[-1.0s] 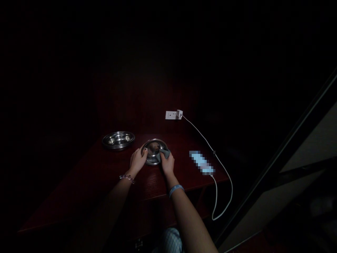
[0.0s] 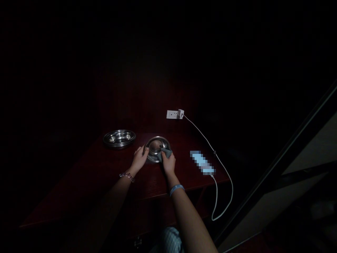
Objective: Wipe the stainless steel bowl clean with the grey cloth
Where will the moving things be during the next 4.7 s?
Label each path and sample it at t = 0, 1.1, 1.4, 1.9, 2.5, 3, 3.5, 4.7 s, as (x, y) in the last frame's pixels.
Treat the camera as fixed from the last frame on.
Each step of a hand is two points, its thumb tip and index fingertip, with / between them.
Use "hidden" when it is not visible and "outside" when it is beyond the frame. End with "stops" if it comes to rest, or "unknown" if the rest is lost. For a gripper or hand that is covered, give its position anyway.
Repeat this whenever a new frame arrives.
left hand: (147, 148)/(149, 147) (152, 150)/(150, 145) (151, 151)/(150, 147) (149, 149)/(150, 147) (149, 149)/(149, 143) (154, 153)/(153, 146) (151, 152)/(151, 145) (154, 151)/(151, 142)

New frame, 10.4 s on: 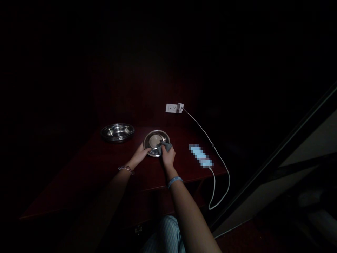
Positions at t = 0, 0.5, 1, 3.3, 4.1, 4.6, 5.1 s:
grey cloth: (166, 147) (164, 147) (164, 148) (171, 143) (158, 140) (152, 145) (149, 147)
left hand: (151, 148)/(151, 138) (147, 142)/(149, 140) (148, 143)/(149, 141) (145, 145)/(148, 144) (144, 137)/(151, 146) unknown
right hand: (163, 145)/(163, 144) (161, 146)/(161, 144) (162, 146)/(162, 145) (171, 144)/(174, 139) (158, 147)/(158, 138) (153, 149)/(151, 140) (150, 152)/(146, 145)

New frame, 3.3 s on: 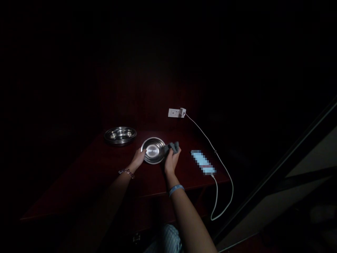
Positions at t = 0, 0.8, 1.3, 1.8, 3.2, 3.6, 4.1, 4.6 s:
small stainless steel bowl: (154, 150) (154, 151) (155, 151) (156, 150) (152, 149) (150, 146) (148, 142) (153, 145)
grey cloth: (173, 148) (159, 145) (153, 149) (150, 151) (148, 154) (157, 150) (169, 146) (166, 144)
left hand: (146, 149)/(149, 148) (145, 141)/(152, 151) unknown
right hand: (172, 149)/(175, 144) (159, 152)/(159, 142) (154, 154)/(152, 144) (151, 156)/(148, 149) (150, 158)/(148, 154) unknown

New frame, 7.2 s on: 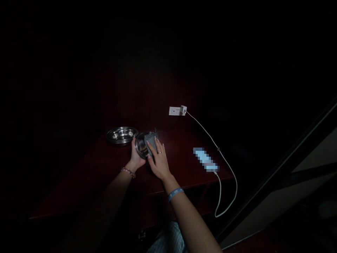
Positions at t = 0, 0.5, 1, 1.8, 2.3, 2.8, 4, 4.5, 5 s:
grey cloth: (151, 141) (144, 144) (162, 141) (151, 142) (142, 143) (151, 140) (158, 139) (140, 145) (152, 140)
left hand: (135, 136)/(149, 136) (139, 139)/(148, 142) (143, 139)/(153, 141) unknown
right hand: (148, 156)/(147, 142) (145, 159)/(138, 149) (161, 148)/(161, 138) (150, 153)/(148, 141) (143, 159)/(137, 149) (152, 152)/(148, 141) (156, 149)/(157, 137) (143, 159)/(137, 148) (153, 152)/(151, 139)

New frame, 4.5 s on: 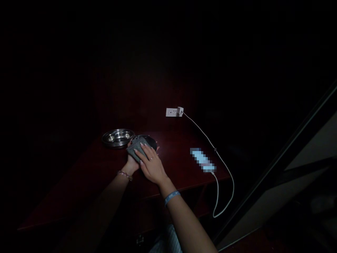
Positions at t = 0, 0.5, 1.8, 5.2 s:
small stainless steel bowl: (143, 149) (143, 149) hidden (153, 147)
grey cloth: (137, 147) (149, 142) (148, 142) (165, 149)
right hand: (140, 161)/(134, 150) (151, 154)/(148, 141) (150, 154)/(147, 141) (165, 146)/(163, 146)

